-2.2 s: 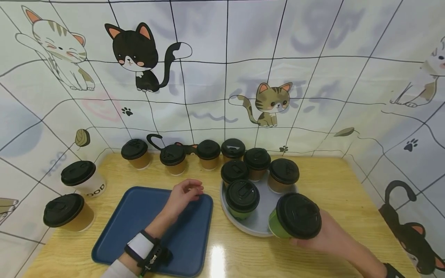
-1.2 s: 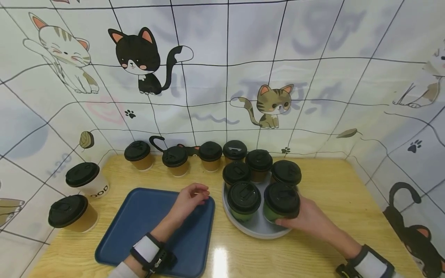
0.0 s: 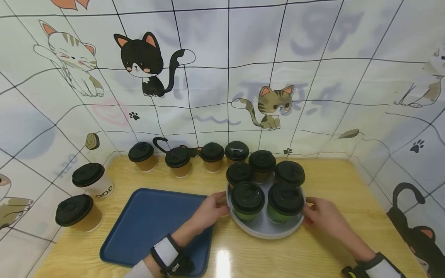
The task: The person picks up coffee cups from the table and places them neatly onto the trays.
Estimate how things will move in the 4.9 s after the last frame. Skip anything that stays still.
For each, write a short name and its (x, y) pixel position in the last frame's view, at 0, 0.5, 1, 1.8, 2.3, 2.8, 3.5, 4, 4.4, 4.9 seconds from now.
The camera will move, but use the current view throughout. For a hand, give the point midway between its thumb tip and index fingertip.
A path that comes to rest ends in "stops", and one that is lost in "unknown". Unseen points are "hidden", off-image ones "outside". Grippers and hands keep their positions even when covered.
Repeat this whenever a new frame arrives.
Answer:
green paper cup with black lid: (284, 203) (325, 202) (340, 198) stops
round light gray tray: (265, 208) (300, 208) (314, 204) stops
blue rectangular tray: (161, 230) (161, 230) (161, 230) (161, 230) (167, 230) (183, 226) (214, 221) stops
left hand: (234, 198) (269, 202) (277, 198) (179, 182) (145, 195) unknown
right hand: (305, 204) (342, 205) unknown

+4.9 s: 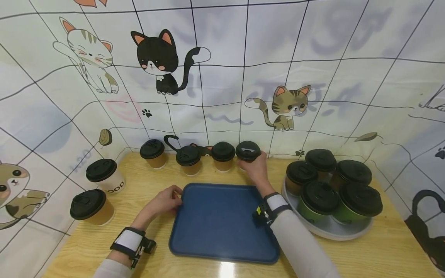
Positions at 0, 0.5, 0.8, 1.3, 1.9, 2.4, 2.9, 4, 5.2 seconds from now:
brown paper cup with black lid: (248, 155) (253, 156) (257, 162) (264, 178) (261, 187) stops
left hand: (184, 199) (184, 199) (184, 199) (184, 199) (184, 199) (183, 200) (184, 199) (220, 160) (226, 155)
right hand: (251, 156) (256, 156) (261, 163) (268, 179) (266, 188) (266, 189) (277, 206) (280, 229) (279, 230)

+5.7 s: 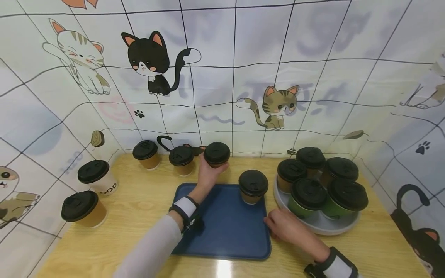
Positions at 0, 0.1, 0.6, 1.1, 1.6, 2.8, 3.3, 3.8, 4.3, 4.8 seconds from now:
brown paper cup with black lid: (217, 157) (217, 158) (216, 167) (218, 176) (220, 182) (223, 187) stops
left hand: (220, 156) (221, 157) (222, 166) (224, 177) (225, 182) (227, 189) (206, 180) (180, 169) (175, 162) (188, 158)

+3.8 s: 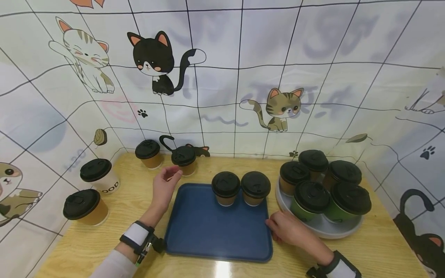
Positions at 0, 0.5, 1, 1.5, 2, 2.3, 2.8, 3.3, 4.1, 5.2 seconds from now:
brown paper cup with black lid: (184, 159) (184, 159) (184, 160) (183, 161) (183, 162) (187, 166) (192, 173) (196, 182) (195, 187) (195, 187)
left hand: (183, 169) (178, 162) (190, 159) (192, 158) (191, 160) (193, 164) (198, 173) (200, 182) (200, 187) (178, 206)

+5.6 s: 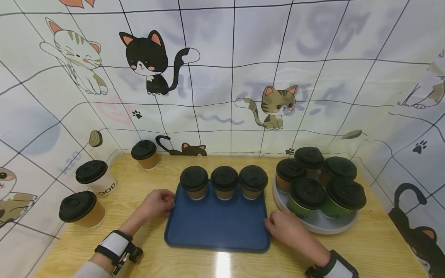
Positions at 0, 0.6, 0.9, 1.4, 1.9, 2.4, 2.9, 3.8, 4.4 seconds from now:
blue rectangular tray: (219, 213) (219, 202) (219, 197) stops
brown paper cup with black lid: (253, 182) (252, 173) (250, 168) stops
brown paper cup with black lid: (225, 183) (225, 173) (224, 169) stops
brown paper cup with black lid: (195, 182) (196, 173) (196, 169) stops
left hand: (177, 202) (179, 192) (179, 188) (165, 171) (142, 159) (144, 155) (146, 156) (148, 155) (156, 153)
right hand: (273, 225) (271, 223) (270, 217) stops

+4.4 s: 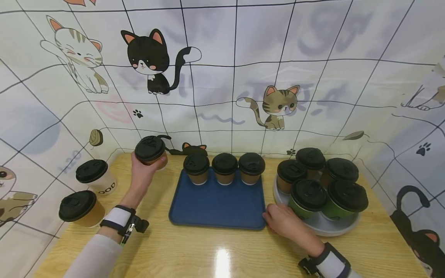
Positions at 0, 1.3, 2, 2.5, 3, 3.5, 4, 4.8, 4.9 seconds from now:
brown paper cup with black lid: (151, 153) (211, 171) (242, 189) (248, 196) stops
left hand: (156, 153) (217, 170) (247, 189) (253, 196) (254, 198) (240, 197) (219, 190) (141, 175) (134, 177)

